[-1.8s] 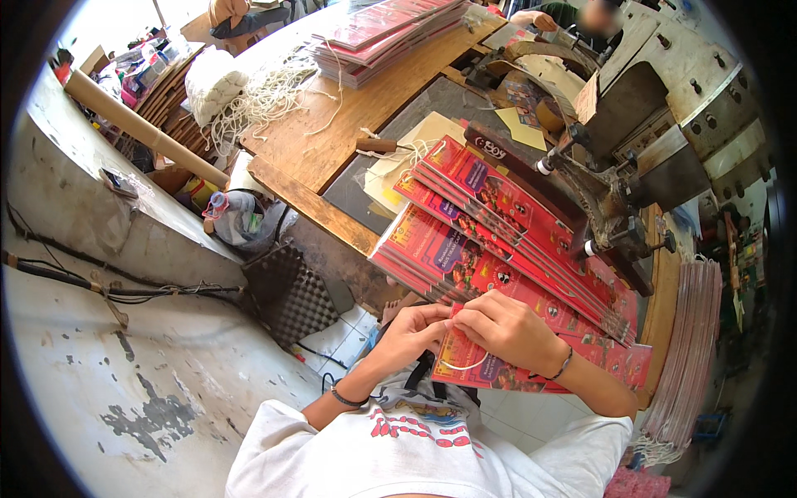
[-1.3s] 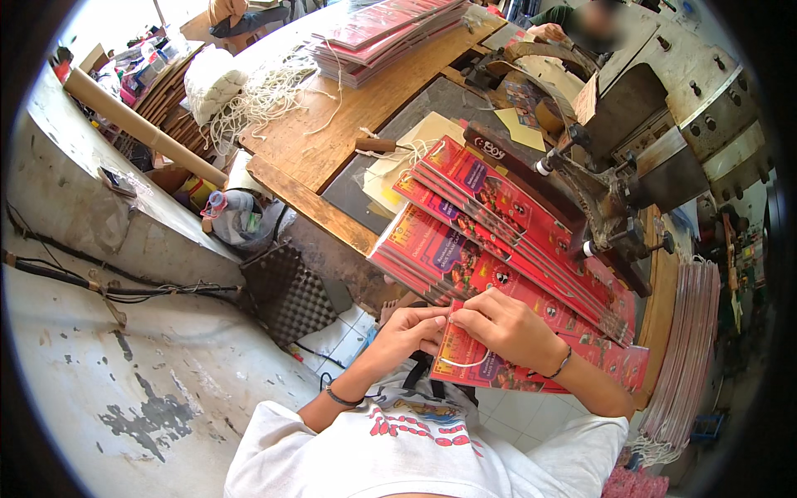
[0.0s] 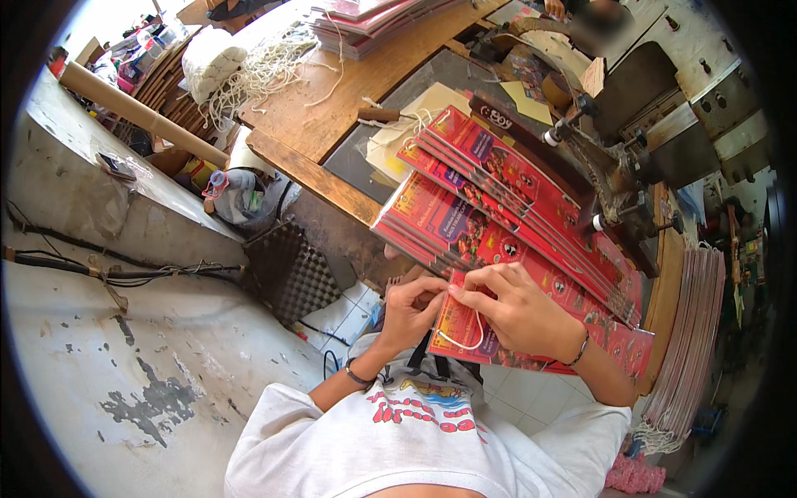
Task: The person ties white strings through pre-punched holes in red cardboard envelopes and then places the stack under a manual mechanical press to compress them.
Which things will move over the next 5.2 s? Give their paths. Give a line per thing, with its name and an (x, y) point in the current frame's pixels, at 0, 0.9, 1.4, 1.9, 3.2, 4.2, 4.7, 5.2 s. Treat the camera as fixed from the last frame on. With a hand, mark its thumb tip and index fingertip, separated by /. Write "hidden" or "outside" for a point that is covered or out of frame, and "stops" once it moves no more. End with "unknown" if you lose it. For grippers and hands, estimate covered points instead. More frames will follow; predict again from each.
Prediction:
red cardboard envelope: (548, 336) (538, 333) (541, 330) (554, 335) (606, 324) (605, 317) stops
white string: (466, 341) (433, 298) (435, 297) (443, 307) (513, 277) (521, 252) (524, 251) (520, 265)
left hand: (445, 292)/(448, 287) (407, 291)/(416, 296) (425, 304)/(436, 307) (435, 277)/(462, 286) (525, 255)/(513, 245) (519, 227)/(524, 216) (530, 239)/(535, 226) (533, 249)/(533, 239)
right hand: (489, 313)/(459, 290) (486, 304)/(471, 281) (468, 338)/(462, 287) (482, 354)/(464, 303) (513, 292)/(531, 238) (529, 247)/(525, 247) (531, 245)/(527, 251) (522, 274)/(525, 273)

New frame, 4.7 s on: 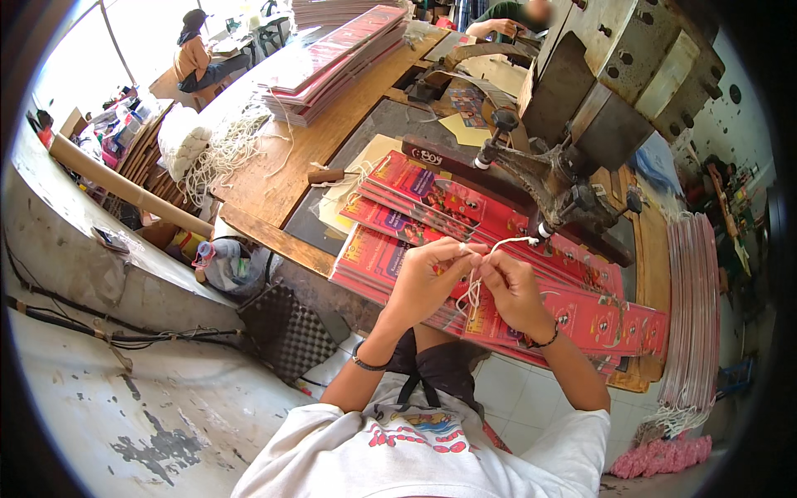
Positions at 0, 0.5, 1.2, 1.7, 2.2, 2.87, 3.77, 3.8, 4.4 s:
left hand: (477, 261)/(481, 249) (482, 271)/(482, 261) (466, 262)/(465, 256) (473, 273)/(473, 268) (471, 274)/(472, 273) (473, 274)/(464, 277) (476, 263)/(481, 259) (477, 263)/(482, 258) (471, 263)/(472, 264)
right hand: (481, 267)/(482, 273) (479, 297)/(483, 295) (486, 264)/(486, 257) (484, 269)/(483, 248) (482, 274)/(484, 251) (486, 279)/(478, 260) (497, 256)/(500, 246) (497, 257)/(500, 246) (482, 270)/(489, 243)

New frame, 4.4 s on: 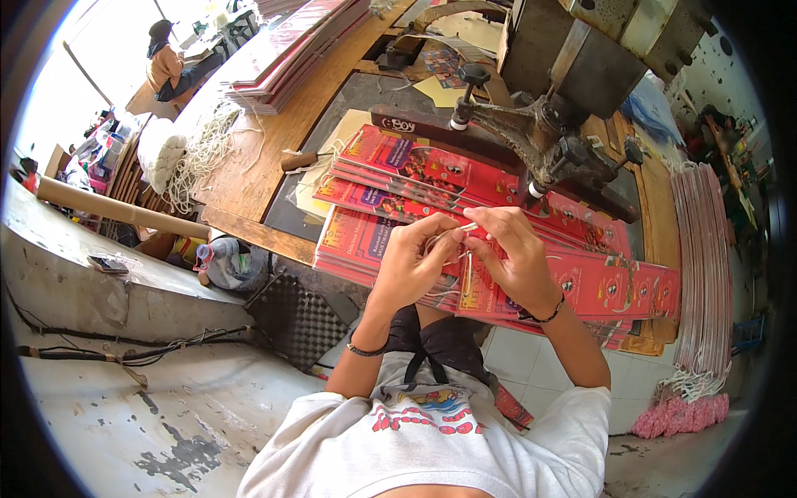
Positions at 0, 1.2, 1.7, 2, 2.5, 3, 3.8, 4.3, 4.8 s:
left hand: (457, 234)/(459, 234) (458, 248)/(474, 224) (467, 251)/(471, 238) (472, 239)/(473, 230) (468, 240)/(469, 229) (465, 242)/(464, 233) (465, 249)/(470, 240) (461, 249)/(464, 237) (468, 247)/(473, 226)
right hand: (470, 240)/(473, 211) (487, 236)/(495, 226) (485, 236)/(493, 223) (484, 238)/(492, 223) (480, 243)/(484, 213) (480, 245)/(478, 226) (488, 234)/(485, 218) (486, 234)/(485, 219) (476, 248)/(474, 233)

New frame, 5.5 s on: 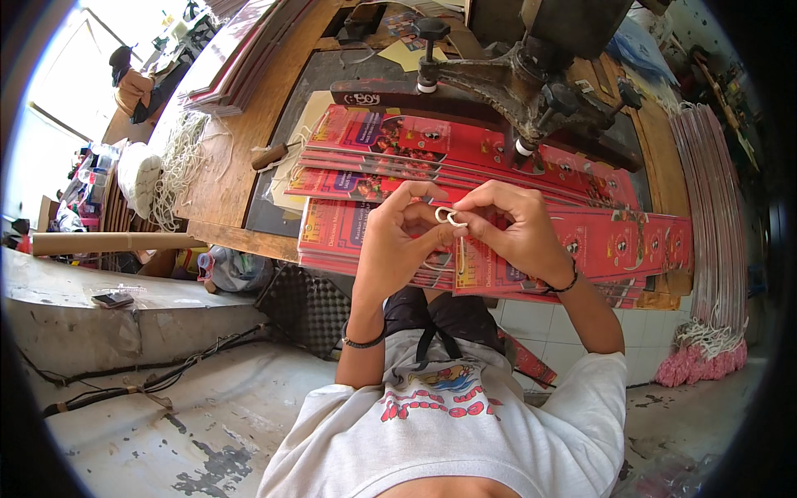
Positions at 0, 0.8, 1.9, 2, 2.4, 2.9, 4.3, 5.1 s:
white string: (450, 224) (463, 214) (453, 219) (454, 217) (460, 213) (460, 211) (476, 212) (459, 215)
left hand: (457, 226)/(445, 211) (459, 216)/(463, 212) (454, 208)/(446, 206) (456, 204)/(450, 206) (458, 204)/(457, 206) (453, 201)/(463, 199) (466, 224)/(466, 211) (450, 215)/(445, 205)
right hand: (466, 218)/(460, 204) (482, 205)/(482, 190) (466, 215)/(464, 205) (468, 212)/(467, 202) (473, 217)/(469, 203) (472, 212)/(470, 196) (480, 211)/(484, 204) (473, 215)/(464, 203)

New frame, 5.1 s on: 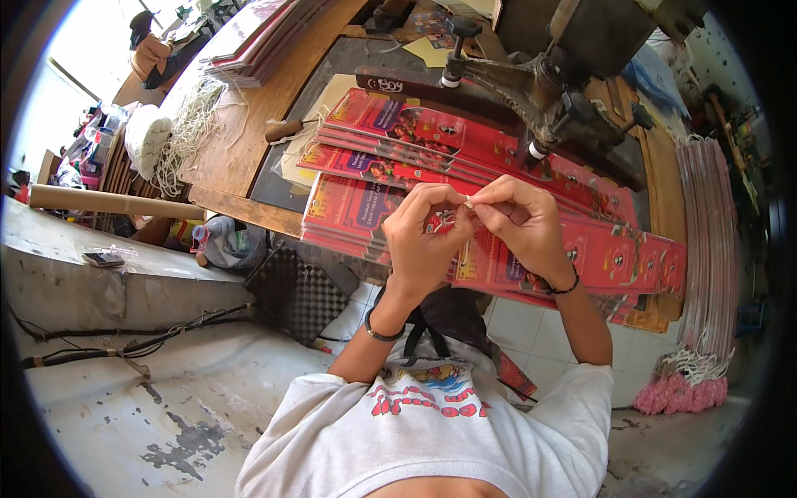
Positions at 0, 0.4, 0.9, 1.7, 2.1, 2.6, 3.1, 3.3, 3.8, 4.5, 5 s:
red cardboard envelope: (583, 255) (583, 255) (583, 255) (583, 255) (583, 255) (588, 265) (587, 266) (583, 274) (545, 277) (506, 257) (511, 255)
white string: (466, 209) (467, 211) (470, 212) (458, 199) (453, 208) (445, 215) (416, 230) (392, 237) (327, 255) stops
left hand: (458, 208)/(455, 196) (464, 210)/(461, 200) (475, 218)/(470, 204) (473, 215)/(475, 203) (468, 214)/(468, 203) (469, 221)/(472, 190) (430, 214)/(419, 177) (463, 300)/(488, 243) (405, 290)/(448, 270) (367, 191)/(350, 146) (378, 192)/(366, 124)
right hand: (481, 209)/(474, 197) (483, 213)/(472, 199) (487, 207)/(486, 195) (496, 200)/(503, 150) (483, 217)/(479, 202) (487, 183)/(485, 183) (588, 248)/(609, 199) (579, 301)/(621, 247) (613, 315)/(625, 277) (610, 302)/(619, 270) (610, 302)/(620, 271)

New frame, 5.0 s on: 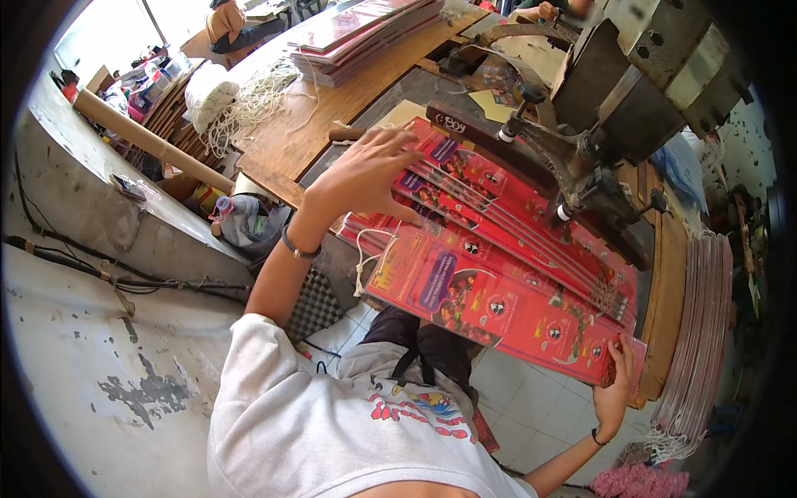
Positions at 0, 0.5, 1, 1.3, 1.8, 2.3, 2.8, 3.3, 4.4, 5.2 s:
red cardboard envelope: (513, 309) (506, 309) (512, 288) (510, 281) (530, 272) (530, 217) hidden hidden hidden hidden
stack of red envelopes with strings: (513, 212) (528, 216) (525, 224) (526, 224) (531, 225) (520, 205) (514, 226) (507, 225) (505, 217) (494, 239)
left hand: (418, 214)/(425, 151) (410, 174)/(434, 160) (408, 185)/(449, 165) (414, 177)/(457, 164) (411, 173)/(451, 167) (417, 157)/(446, 149) (405, 171)/(428, 156) (367, 165)/(386, 150) (377, 154)/(346, 98) (371, 194)/(318, 135)
right hand: (595, 369)/(611, 341) (603, 372)/(613, 343) (606, 366)/(611, 335) (604, 363)/(611, 332) (611, 349)/(619, 325) (597, 281)/(616, 266) (603, 290)/(614, 276) (628, 324)/(639, 312) (652, 316)/(680, 296) (644, 340)/(653, 332)

